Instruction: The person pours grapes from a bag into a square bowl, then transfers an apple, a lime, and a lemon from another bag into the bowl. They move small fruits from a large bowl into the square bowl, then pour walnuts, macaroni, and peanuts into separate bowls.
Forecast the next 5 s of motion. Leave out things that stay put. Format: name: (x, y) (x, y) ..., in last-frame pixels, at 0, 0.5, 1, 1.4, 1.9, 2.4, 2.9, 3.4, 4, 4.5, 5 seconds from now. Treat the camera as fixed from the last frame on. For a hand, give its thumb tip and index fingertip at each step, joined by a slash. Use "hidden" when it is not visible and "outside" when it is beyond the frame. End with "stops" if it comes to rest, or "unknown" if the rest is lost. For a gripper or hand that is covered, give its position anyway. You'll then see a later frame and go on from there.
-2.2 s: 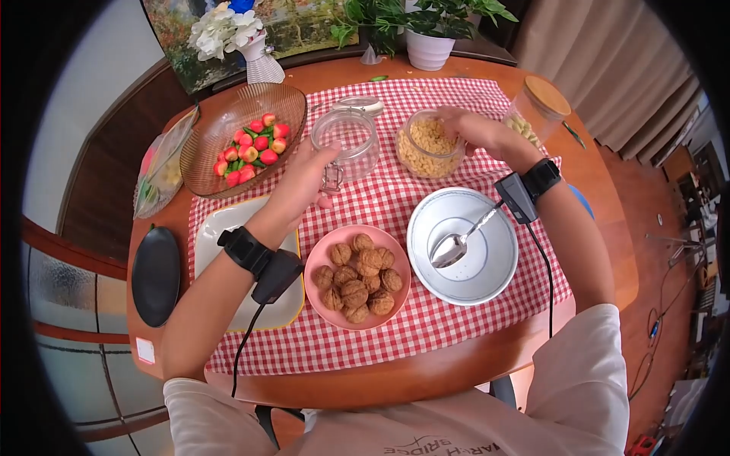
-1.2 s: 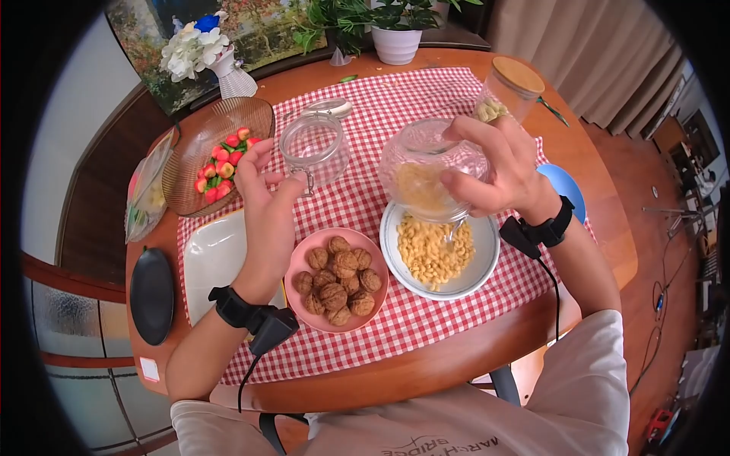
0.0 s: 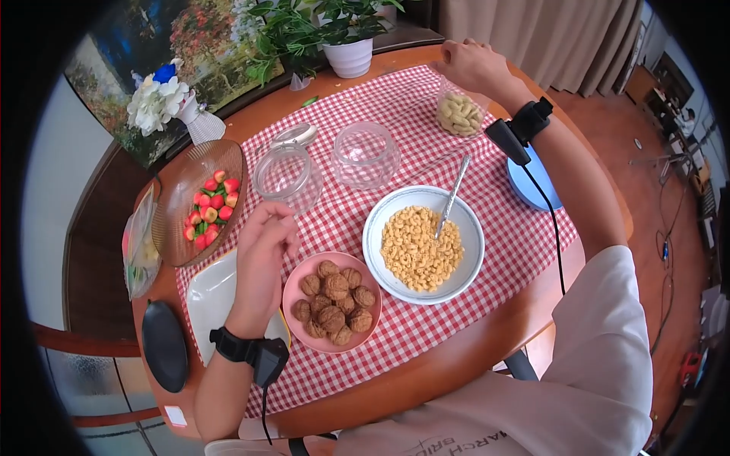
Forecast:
tall clear jar: (463, 100) (291, 173) (287, 282) (302, 283) (341, 259) (360, 225) (414, 193) (481, 98) (479, 125) (487, 117) (488, 92)
round wooden lid: (465, 63) (248, 79) (239, 217) (279, 212) (371, 72) (425, 141) stops
peanuts in shells: (460, 114) (301, 197) (297, 301) (313, 310) (338, 305) (336, 256) (369, 225) (427, 104) (476, 145) (500, 174) (498, 169)
small blue bowl: (534, 180) (534, 180) (534, 180) (534, 180) (534, 180) (534, 180) (526, 171) (519, 177) (512, 172) stops
left hand: (287, 219)/(289, 214) (364, 231)/(276, 106) (288, 306)/(269, 209) (259, 318)/(290, 215) (327, 377)/(340, 161) (363, 312)/(329, 151) (416, 274)/(383, 121) (454, 138)/(481, 51) (449, 146)/(501, 105) (472, 114)/(520, 119) (461, 102)/(508, 74)
right hand: (432, 67)/(446, 52) (215, 155)/(266, 125) (207, 265)/(204, 224) (266, 300)/(208, 256) (335, 46)/(322, 46) (469, 102)/(458, 97) (516, 141)/(507, 130) (519, 163)/(505, 152) (517, 158)/(503, 150) (518, 158)/(504, 151) (520, 156)/(505, 143)

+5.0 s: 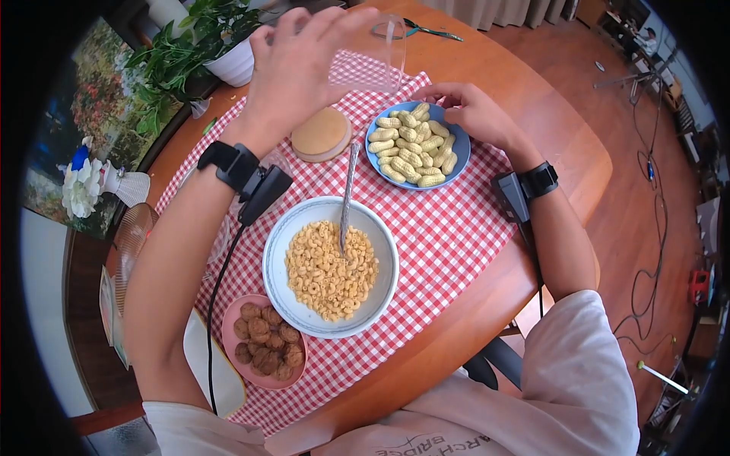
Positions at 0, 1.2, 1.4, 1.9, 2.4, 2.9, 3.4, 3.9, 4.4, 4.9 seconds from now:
tall clear jar: (359, 55) (333, 62) stops
small blue bowl: (417, 146) (378, 155) stops
pink plate: (263, 341) (263, 341) (263, 341) (263, 341) (263, 341) (262, 340) (218, 308) (216, 318) (234, 309) (230, 309)
walnut: hidden hidden hidden hidden hidden (241, 315) (241, 315) (226, 296) (160, 233) (172, 275)
left hand: (337, 78)/(380, 22) (200, 303)/(201, 292) (217, 314)/(220, 309) (217, 303)/(210, 295) (197, 285)/(199, 285) (217, 312)/(224, 304) (186, 292)/(199, 276) (181, 294)/(203, 273) (196, 283)/(219, 278) (193, 281)/(215, 275)
right hand: (441, 115)/(418, 104) (420, 110)/(400, 107) (256, 270)/(238, 276) (248, 353)/(228, 341) (263, 364)/(230, 349) (248, 305)/(243, 297) (162, 288)/(157, 271) (224, 301)/(205, 300) (175, 231)/(150, 228) (194, 234)/(176, 228)

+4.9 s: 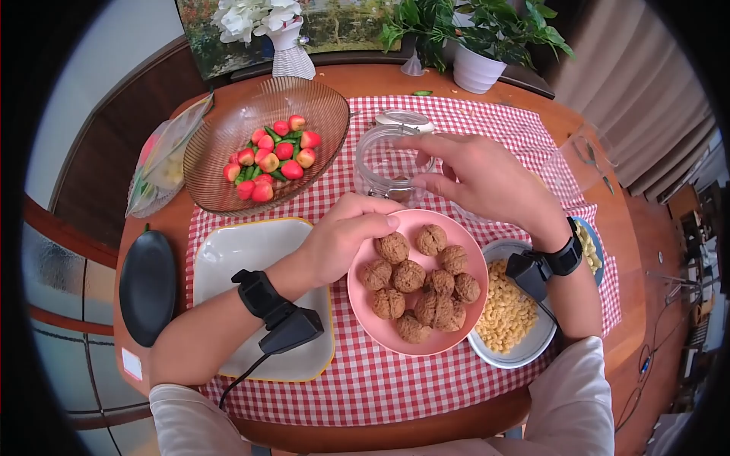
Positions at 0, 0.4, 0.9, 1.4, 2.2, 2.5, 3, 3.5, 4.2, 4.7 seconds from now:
pink plate: (417, 282) (413, 283) (411, 293) (406, 308) (357, 264) (369, 295) (368, 306) (370, 304) (376, 302) (376, 303)
walnut: (430, 239) (430, 239) (423, 253) (432, 208) hidden hidden hidden hidden hidden hidden
walnut: (453, 259) (453, 259) (453, 259) (453, 259) (453, 259) (409, 260) (425, 142) (418, 164) (409, 192) (409, 192)
left hand: (396, 220)/(415, 235) (389, 224)/(412, 225) (375, 227)/(397, 220) (375, 249)/(410, 250) (307, 225)/(348, 207) (334, 248)/(383, 229) (330, 261)/(371, 237) (330, 257)/(369, 240) (335, 248)/(371, 240) (336, 251)/(372, 242)
right hand: (430, 180)/(409, 154) (427, 202)/(415, 189) (434, 267)/(404, 247) (428, 242)/(416, 192) (409, 264)/(384, 230) (422, 284)/(380, 264) (432, 161)/(413, 138) (405, 231)/(388, 211) (406, 299)/(360, 282) (408, 290)/(379, 278)

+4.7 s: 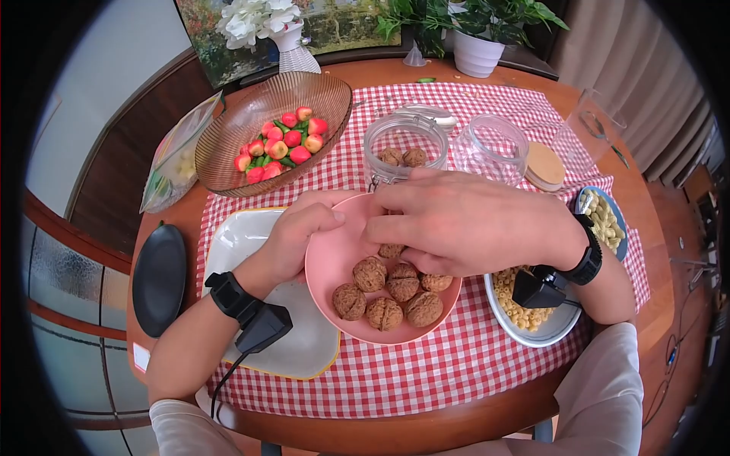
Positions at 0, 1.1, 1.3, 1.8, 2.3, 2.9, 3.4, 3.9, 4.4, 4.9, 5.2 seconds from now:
macaroni: (522, 299) (522, 299) (522, 299) (535, 250) (530, 255) (518, 265) stops
white bowl with blue rim: (532, 287) (532, 287) (532, 278) (542, 246) (529, 258) stops
walnut: (391, 249) (389, 253) (389, 253) (389, 253) (393, 254) (407, 144) hidden hidden hidden hidden hidden
walnut: (409, 231) (409, 231) (409, 231) (409, 231) (409, 231) (409, 231) (409, 231) (398, 242) (487, 106) hidden hidden
right hand: (417, 255)/(385, 241) (472, 207)/(421, 193) (493, 236)/(462, 231) (531, 181)/(516, 174) (424, 269)/(394, 247) (411, 167)/(399, 116) (411, 154)/(413, 141) (413, 260)/(407, 235) (455, 148)/(478, 54) (436, 105)/(427, 87) (401, 216)/(379, 197)

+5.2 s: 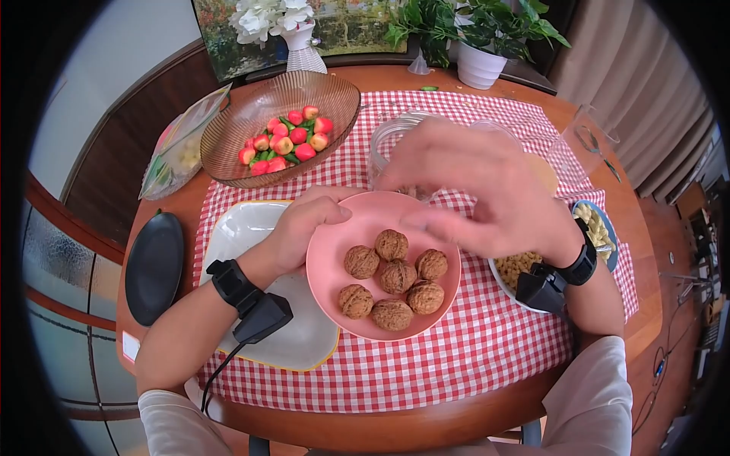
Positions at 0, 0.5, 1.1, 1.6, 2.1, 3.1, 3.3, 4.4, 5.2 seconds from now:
walnut: (391, 244) (393, 252) (464, 136) (434, 148) (412, 157) hidden hidden hidden hidden
walnut: (397, 276) (397, 276) (397, 276) (397, 276) (397, 267) (425, 136) (425, 154) (425, 154) hidden
walnut: (431, 264) (431, 264) (431, 264) (431, 264) (431, 264) (431, 264) (431, 264) (523, 80) (420, 155)
right hand: (411, 209)/(394, 190) (414, 267)/(393, 242) (434, 159)/(444, 117) (418, 172)/(406, 157) (417, 284)/(366, 269) (465, 131)/(427, 119) (462, 144)/(424, 137) (506, 107)/(527, 64) (426, 146)/(425, 129)

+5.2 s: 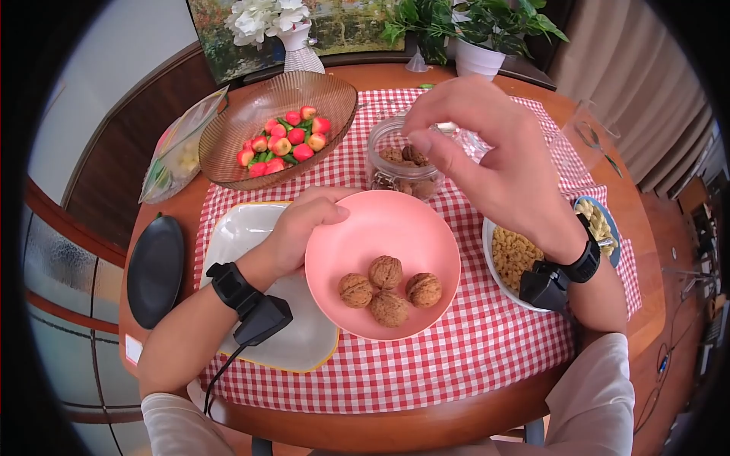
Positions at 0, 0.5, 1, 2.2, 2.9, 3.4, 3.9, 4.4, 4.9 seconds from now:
walnut: (386, 271) (395, 270) (498, 64) hidden hidden hidden hidden hidden hidden
walnut: (423, 290) (423, 290) (423, 290) (408, 217) hidden hidden hidden hidden hidden
walnut: (389, 308) (389, 308) (389, 308) (389, 308) (389, 308) (399, 296) (553, 94) hidden hidden
walnut: (356, 291) (356, 291) (356, 291) (356, 291) (356, 291) (356, 291) (356, 291) (356, 291) (415, 260)
right hand: (421, 144)/(420, 127) (415, 281)/(393, 263) (485, 96)/(498, 45) (413, 246)/(394, 232) (404, 198)/(385, 151) (425, 298)/(390, 292) (528, 122)/(567, 50) (409, 168)/(401, 145) (425, 274)/(415, 263)

